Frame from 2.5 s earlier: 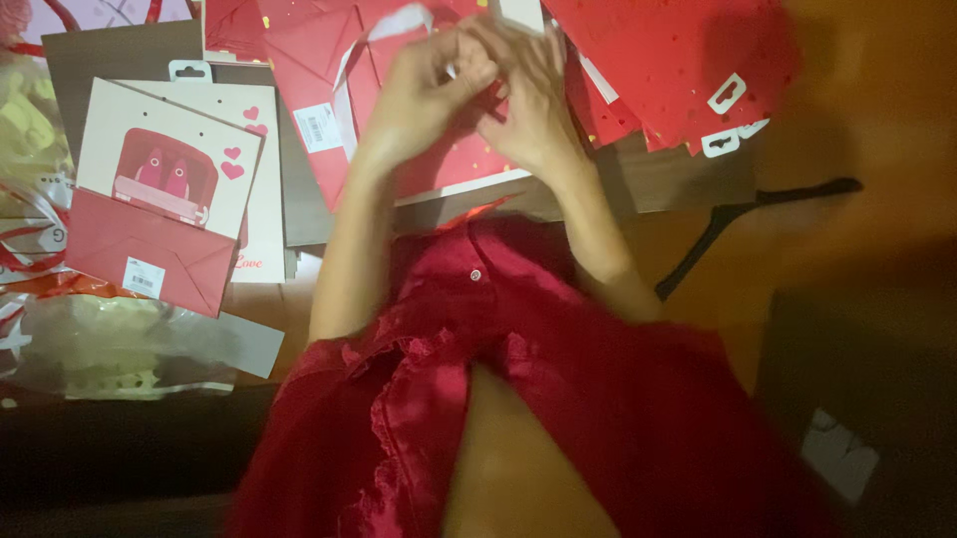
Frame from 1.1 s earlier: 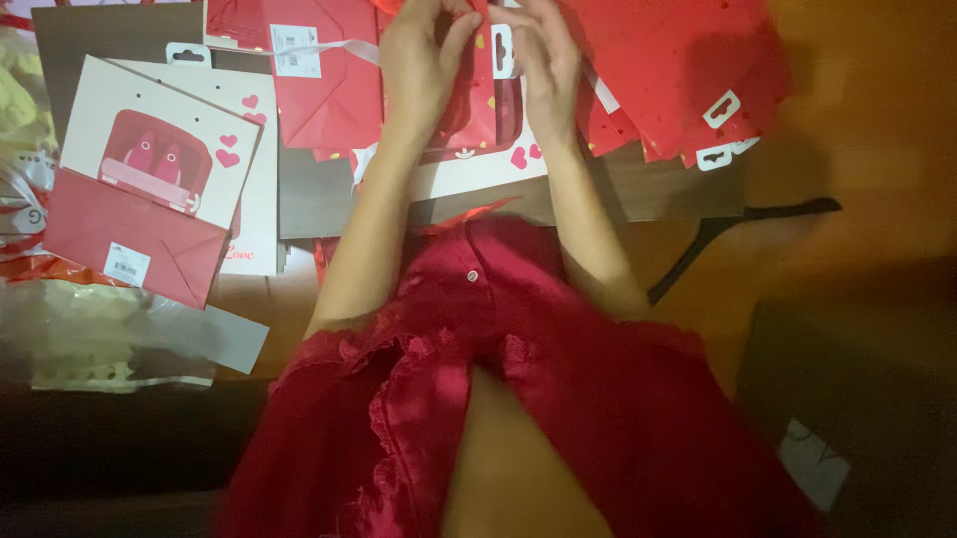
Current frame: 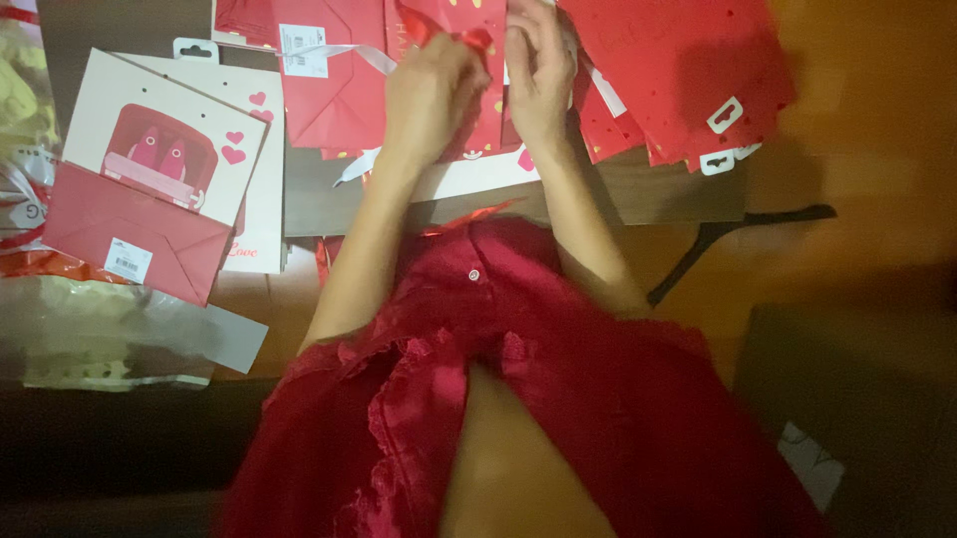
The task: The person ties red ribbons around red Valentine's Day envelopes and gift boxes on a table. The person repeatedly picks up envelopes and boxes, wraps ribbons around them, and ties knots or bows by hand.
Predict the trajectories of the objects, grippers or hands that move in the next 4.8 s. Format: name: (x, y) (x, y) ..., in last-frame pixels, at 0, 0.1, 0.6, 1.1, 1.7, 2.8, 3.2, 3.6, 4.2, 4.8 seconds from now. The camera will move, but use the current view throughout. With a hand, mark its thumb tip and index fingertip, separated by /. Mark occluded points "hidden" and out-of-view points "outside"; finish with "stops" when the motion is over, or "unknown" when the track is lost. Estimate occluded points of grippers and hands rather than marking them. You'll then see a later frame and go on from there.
red Valentine's gift bag with gold hearts: (389, 63) (387, 60) (382, 61) (378, 55) (377, 53) (374, 50) (373, 49) (368, 52) stops
red satin ribbon: (452, 39) (443, 24) (448, 55) (450, 52) (449, 49) (444, 52) (442, 50) (440, 54) (438, 61) (434, 63)
left hand: (485, 77)/(473, 69) (478, 58)/(463, 52) (475, 94)/(458, 85) (467, 52)/(449, 49) (460, 56)/(458, 47) (449, 54)/(451, 45) (448, 56)/(446, 47) stops
right hand: (515, 31)/outside (525, 37)/outside (511, 74)/(489, 44) (491, 60)/(485, 48) (492, 65)/(493, 61) (483, 66)/(484, 61) (481, 63)/(481, 60) (475, 63)/(474, 57) (470, 74)/(469, 63) (477, 56)/(472, 56)

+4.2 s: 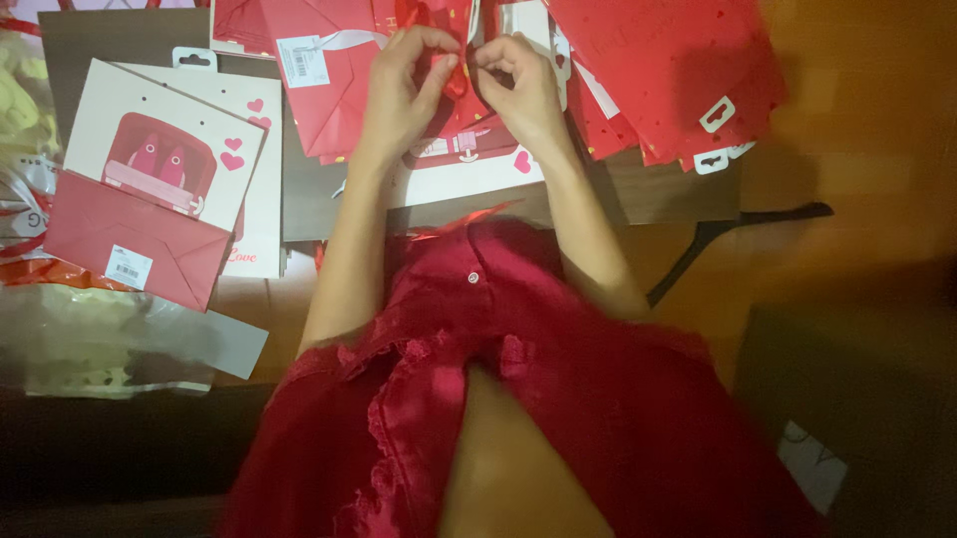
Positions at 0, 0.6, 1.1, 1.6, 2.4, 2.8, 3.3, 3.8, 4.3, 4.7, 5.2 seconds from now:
red Valentine's gift bag with gold hearts: (377, 54) (377, 51) (400, 47) (445, 22) (375, 71) stops
red satin ribbon: (450, 60) (446, 63) (414, 19) (350, 57) (432, 28) (437, 34) (443, 40) (439, 59) (450, 71) stops
left hand: (450, 59)/(448, 49) (453, 57)/(454, 47) (426, 32)/(441, 41) (384, 72)/(396, 69) (457, 48)/(444, 38) (479, 78)/(458, 47) (472, 72)/(451, 61) (458, 45)/(457, 52) (480, 80)/(464, 70) (476, 67)/(467, 68) (447, 75)/(453, 79)
right hand: (480, 73)/(479, 62) (487, 55)/(482, 55) (490, 43)/(495, 44) (507, 60)/(512, 28) (532, 68)/(504, 1) (491, 52)/(477, 13) (486, 56)/(476, 25) (464, 85)/(460, 18) (478, 88)/(457, 16) (471, 94)/(453, 19) (456, 74)/(464, 17)

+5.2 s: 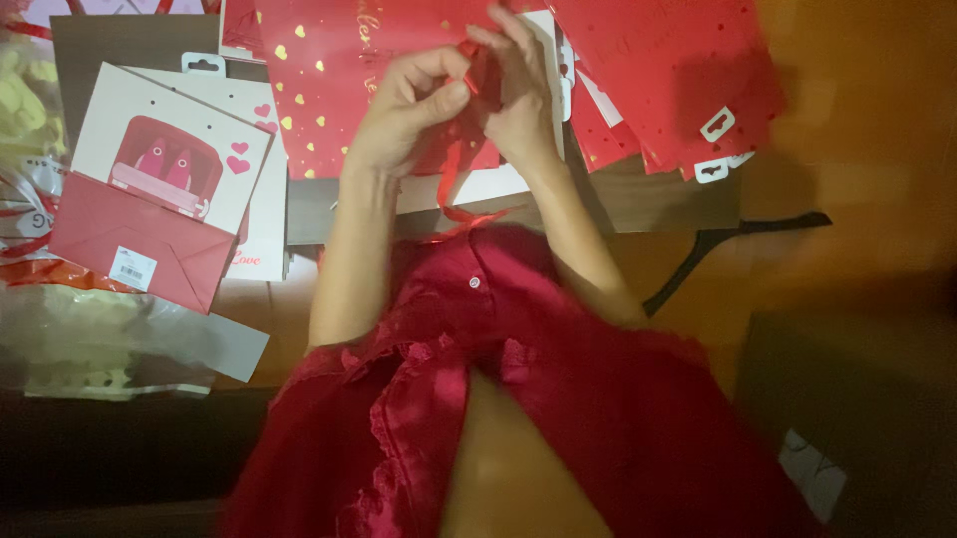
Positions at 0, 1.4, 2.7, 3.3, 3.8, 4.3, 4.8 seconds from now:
red satin ribbon: (470, 82) (465, 70) (452, 59) (450, 57) (443, 56) (442, 53) (451, 77)
left hand: (461, 87)/(466, 90) (476, 55)/(454, 49) (468, 57)/(464, 44) (467, 55)/(461, 41) (456, 51)/(446, 47) (446, 45)/(440, 31) (493, 126)/(463, 98)
right hand: (466, 84)/(476, 30) (487, 98)/(490, 45) (490, 57)/(486, 25) (487, 58)/(488, 47) (481, 58)/(480, 54) (485, 60)/(483, 45) (501, 69)/(487, 45)

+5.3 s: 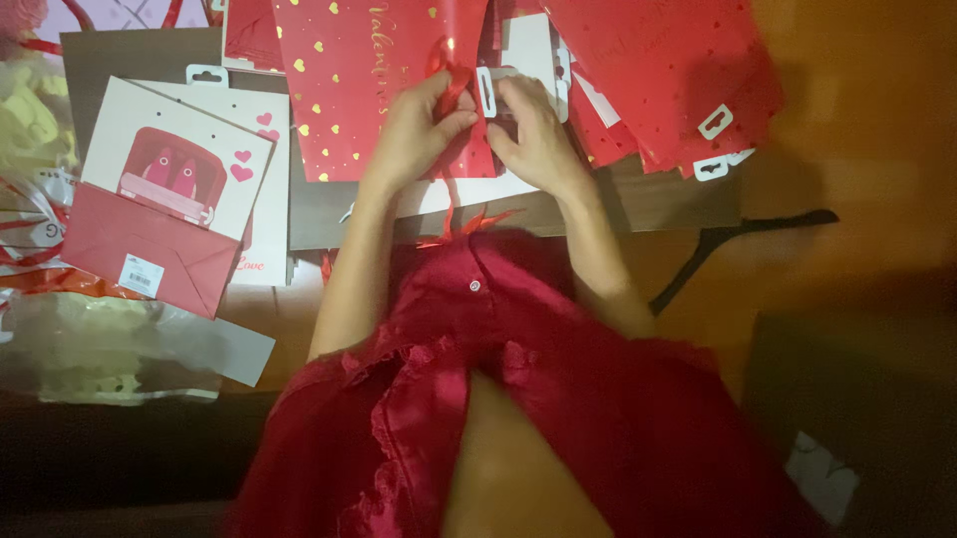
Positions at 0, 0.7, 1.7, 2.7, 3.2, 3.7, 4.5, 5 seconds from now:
red Valentine's gift bag with gold hearts: (386, 84) (386, 81) (386, 84) (386, 84) (382, 82) (390, 81) (497, 52) (528, 50)
red satin ribbon: (452, 90) (453, 90) (452, 98) (450, 98) (436, 96) (424, 87) (371, 68) (395, 75)
left hand: (471, 115)/(453, 113) (468, 107)/(455, 105) (469, 126)/(454, 114) (469, 123)/(450, 115) (453, 101)/(446, 98) (442, 88)/(438, 81) (394, 59)/(390, 58) (418, 71)/(413, 66)
right hand: (495, 130)/(492, 98) (487, 133)/(489, 103) (495, 124)/(512, 120) (492, 121)/(514, 125) (494, 108)/(502, 114) (479, 123)/(490, 105) (594, 101)/(593, 76) (622, 103)/(622, 78)

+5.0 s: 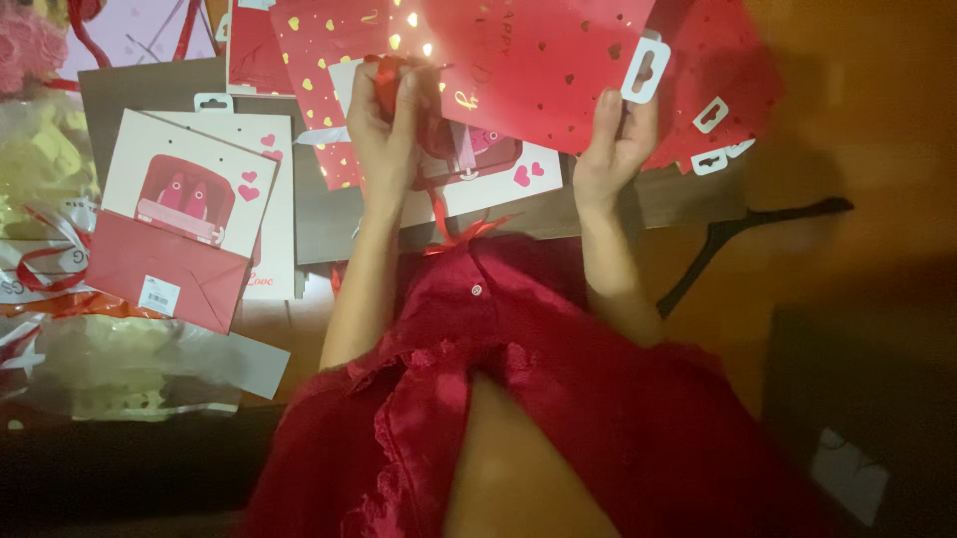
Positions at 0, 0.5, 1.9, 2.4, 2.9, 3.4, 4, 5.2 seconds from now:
red Valentine's gift bag with gold hearts: (520, 52) (520, 47) (641, 68) (634, 41) stops
red satin ribbon: (389, 84) (492, 71) (648, 87) (574, 77) (479, 69) (441, 81) (454, 104) (459, 121)
left hand: (410, 79)/(406, 74) (515, 74)/(508, 70) (669, 101)/(651, 93) (595, 91)/(577, 87) (507, 82)/(498, 73) (464, 91)/(463, 85) (413, 79)/(422, 57) (465, 115)/(433, 100)
right hand: (613, 96)/(612, 72) (601, 128)/(606, 107) (699, 139)/(713, 122) (602, 113)/(617, 85) (523, 86)/(521, 60) (494, 86)/(481, 72) (588, 51)/(581, 43) (482, 103)/(465, 92)

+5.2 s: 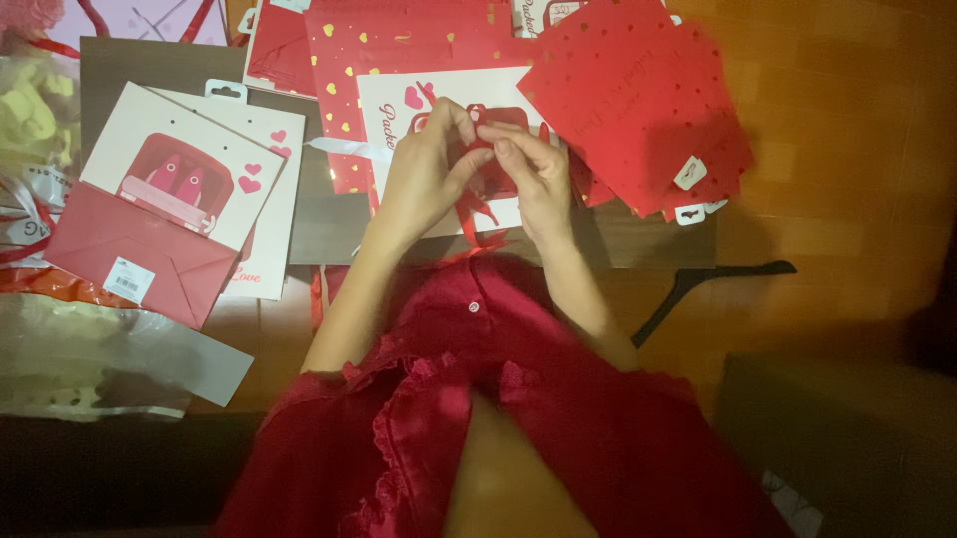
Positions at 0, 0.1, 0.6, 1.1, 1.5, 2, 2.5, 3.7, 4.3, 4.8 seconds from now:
red satin ribbon: (478, 157) (479, 157) (497, 139) (507, 143) (514, 152) (479, 91) (504, 119) (493, 119) (485, 111) (478, 113)
left hand: (485, 152)/(459, 134) (486, 150)/(460, 132) (489, 154)/(473, 126) (481, 158)/(476, 150) (482, 149)/(478, 149) (464, 107)/(465, 112) (502, 137)/(490, 144) (495, 123)/(485, 124) (473, 109)/(472, 115) (463, 104)/(457, 114)
right hand: (502, 144)/(485, 131) (502, 145)/(485, 132) (533, 129)/(515, 118) (575, 118)/(559, 105) (564, 122)/(547, 108) (554, 122)/(540, 109) (512, 139)/(498, 129) (503, 141)/(493, 153) (526, 118)/(499, 118) (490, 134)/(482, 120)

